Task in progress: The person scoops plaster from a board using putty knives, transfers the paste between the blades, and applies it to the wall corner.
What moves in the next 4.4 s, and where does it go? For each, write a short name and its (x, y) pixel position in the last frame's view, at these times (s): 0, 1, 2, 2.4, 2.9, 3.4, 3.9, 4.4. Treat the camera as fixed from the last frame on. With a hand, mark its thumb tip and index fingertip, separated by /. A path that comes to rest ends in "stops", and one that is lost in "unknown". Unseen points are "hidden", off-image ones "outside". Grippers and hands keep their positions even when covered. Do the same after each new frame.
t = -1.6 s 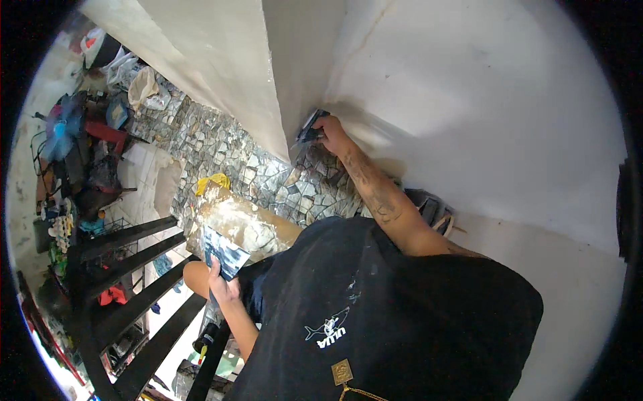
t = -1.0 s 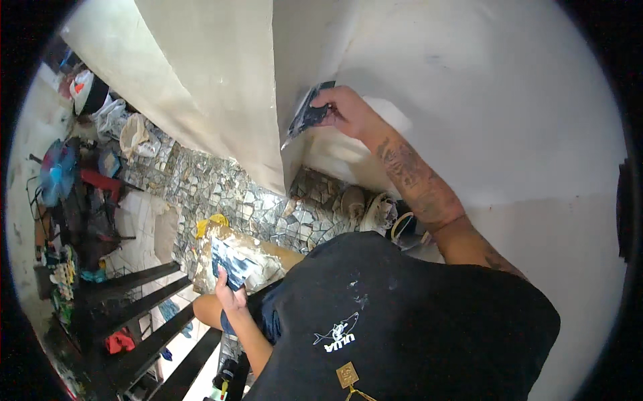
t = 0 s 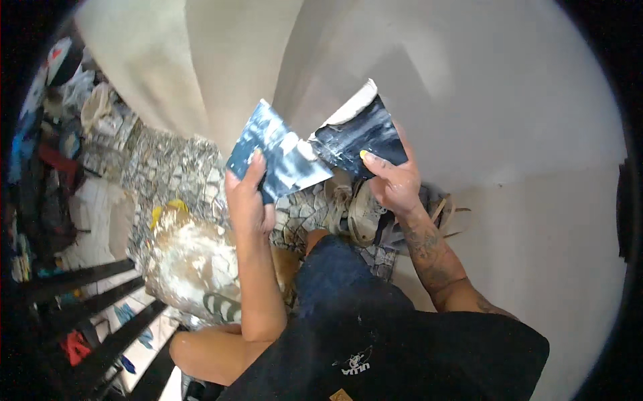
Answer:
blue steel putty knife: (275, 155) (145, 327) (168, 301) (162, 299) (159, 302) (195, 260) (268, 261) (284, 317)
dark steel putty knife: (360, 132) hidden (252, 271) (250, 275) (263, 282) (263, 223) (319, 269) (318, 313)
left hand: (260, 158)/(255, 147) (155, 339)/(143, 326) (166, 317)/(165, 305) (159, 313)/(158, 299) (159, 316)/(155, 305) (186, 268)/(178, 257) (266, 265)/(263, 250) (278, 325)/(276, 309)
right hand: (367, 163)/(375, 120) (267, 255)/(253, 246) (251, 284)/(242, 278) (248, 289)/(241, 282) (268, 278)/(260, 280) (279, 237)/(262, 211) (324, 284)/(314, 264) (324, 314)/(313, 322)

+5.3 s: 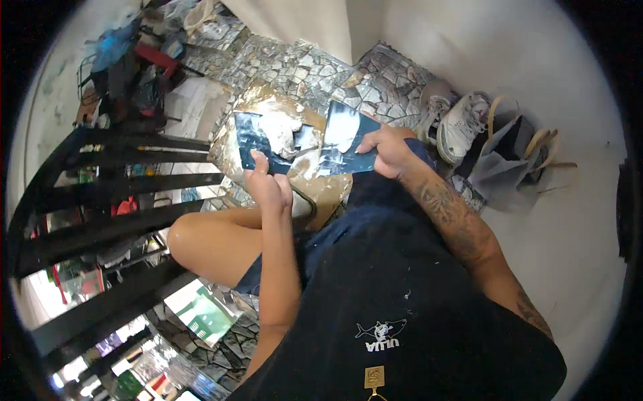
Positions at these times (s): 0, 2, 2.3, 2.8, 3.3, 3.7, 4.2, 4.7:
blue steel putty knife: (267, 141) (302, 139) (298, 144) (296, 146) (302, 142) (298, 126) (285, 122) (282, 126)
dark steel putty knife: (347, 138) (369, 97) (358, 107) (331, 150) (369, 113) (375, 129) (320, 119) (316, 135)
left hand: (258, 148)/(262, 142) (291, 145)/(293, 134) (289, 148)/(288, 138) (296, 150)/(301, 138) (288, 146)/(287, 135) (281, 132)/(282, 121) (266, 125)/(272, 118) (266, 127)/(276, 128)
right hand: (358, 142)/(347, 117) (380, 118)/(376, 103) (363, 129)/(365, 95) (347, 169)/(318, 160) (383, 149)/(369, 107) (390, 155)/(374, 125) (358, 136)/(317, 118) (353, 148)/(319, 133)

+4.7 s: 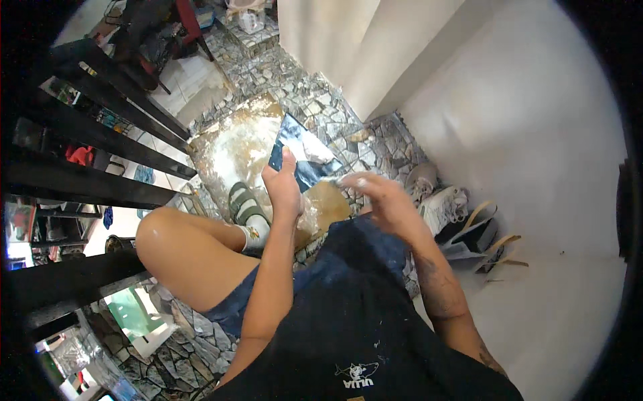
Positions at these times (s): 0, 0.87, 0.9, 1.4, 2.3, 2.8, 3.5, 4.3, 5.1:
blue steel putty knife: (302, 155) (310, 154) (308, 151) (324, 161) (331, 161) (316, 149) (323, 166) (296, 153) (331, 162)
dark steel putty knife: (338, 180) (334, 189) (333, 196) (368, 177) (368, 196) (337, 186) (360, 188) (345, 208) (377, 194)
left hand: (287, 149)/(295, 154) (296, 150)/(302, 159) (291, 149)/(298, 158) (314, 155)/(320, 151) (320, 155)/(324, 149) (305, 152)/(315, 163) (308, 159)/(319, 155) (279, 150)/(279, 150) (313, 154)/(319, 149)
right hand: (364, 205)/(343, 181) (370, 198)/(341, 181) (372, 202)/(343, 186) (368, 203)/(364, 166) (374, 210)/(362, 187) (356, 207)/(333, 175) (368, 205)/(358, 173) (364, 222)/(339, 200) (388, 208)/(380, 183)

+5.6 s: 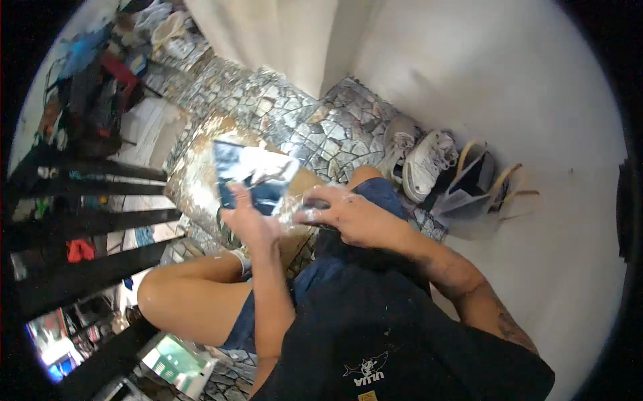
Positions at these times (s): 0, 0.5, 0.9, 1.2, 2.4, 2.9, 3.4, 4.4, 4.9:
blue steel putty knife: (253, 176) (105, 198) (104, 211) (109, 228) (141, 219) (155, 196) (263, 152) (117, 231) (112, 237)
dark steel putty knife: (309, 213) (362, 109) (336, 103) (335, 99) (346, 34) outside (384, 95) (347, 92) (350, 95)
left hand: (235, 181)/(232, 181) (120, 221)/(98, 198) (106, 225)/(101, 215) (115, 245)/(100, 231) (117, 228)/(131, 213) (129, 201)/(144, 184) (234, 156)/(239, 140) (108, 247)/(117, 230) (122, 246)/(125, 249)
right hand: (337, 221)/(299, 210) (360, 117)/(362, 113) (334, 113)/(338, 99) (334, 109)/(335, 97) (355, 18)/(354, 19) outside (405, 117)/(403, 86) (340, 109)/(349, 94) (352, 98)/(354, 91)

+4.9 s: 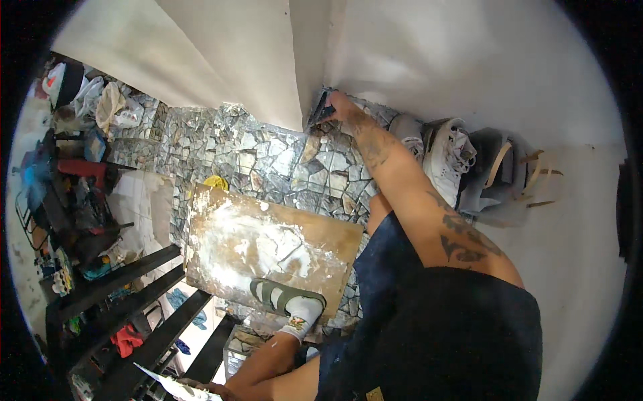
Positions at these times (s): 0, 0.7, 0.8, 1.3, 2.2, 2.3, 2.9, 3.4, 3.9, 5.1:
blue steel putty knife: (181, 387) (159, 385) (157, 380) (165, 389) (196, 372) (197, 376) (195, 366) (195, 362) (194, 358) (229, 337)
dark steel putty knife: (320, 110) (310, 110) (320, 102) (309, 97) (316, 48) (314, 38) outside hidden hidden (303, 343)
left hand: (197, 393)/(195, 387) outside/(200, 397) outside/(198, 395) outside/(196, 400) (195, 393)/(192, 374) (194, 394)/(191, 373) (189, 387)/(183, 366) (184, 383)/(182, 359) (184, 375)/(179, 351) (216, 358)/(210, 335)
right hand: (324, 113)/(322, 104) (313, 105)/(312, 101) (312, 104)/(311, 100) (312, 90)/(311, 85) (321, 33)/(320, 36) (319, 24)/(318, 27) outside unknown

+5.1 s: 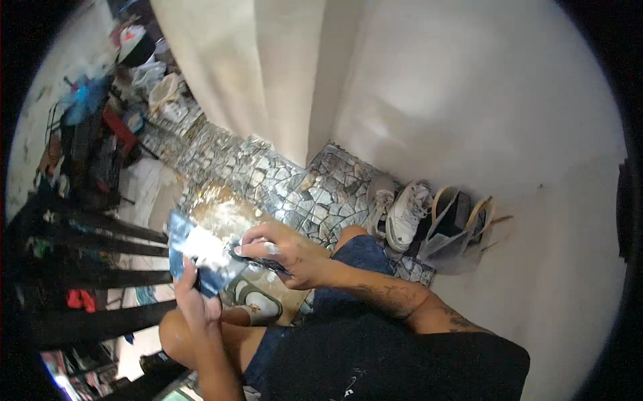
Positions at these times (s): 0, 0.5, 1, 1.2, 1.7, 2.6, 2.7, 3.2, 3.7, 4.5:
blue steel putty knife: (203, 253) (169, 253) (161, 273) (173, 259) (170, 263) (173, 260) (173, 260) (184, 258) (207, 234) (159, 267)
dark steel putty knife: (259, 261) (347, 156) (306, 130) (344, 108) (329, 91) (351, 3) outside hidden (272, 193) (357, 159)
left hand: (184, 261)/(189, 247) (158, 260)/(165, 241) (151, 276)/(155, 261) (155, 270)/(161, 252) (152, 272)/(158, 254) (153, 269)/(163, 250) (153, 267)/(163, 249) (160, 265)/(171, 247) (189, 241)/(193, 228) (141, 288)/(149, 270)
right hand: (265, 283)/(240, 256) (352, 158)/(354, 152) (324, 125)/(324, 119) (339, 111)/(342, 105) (343, 75)/(339, 78) outside outside unknown

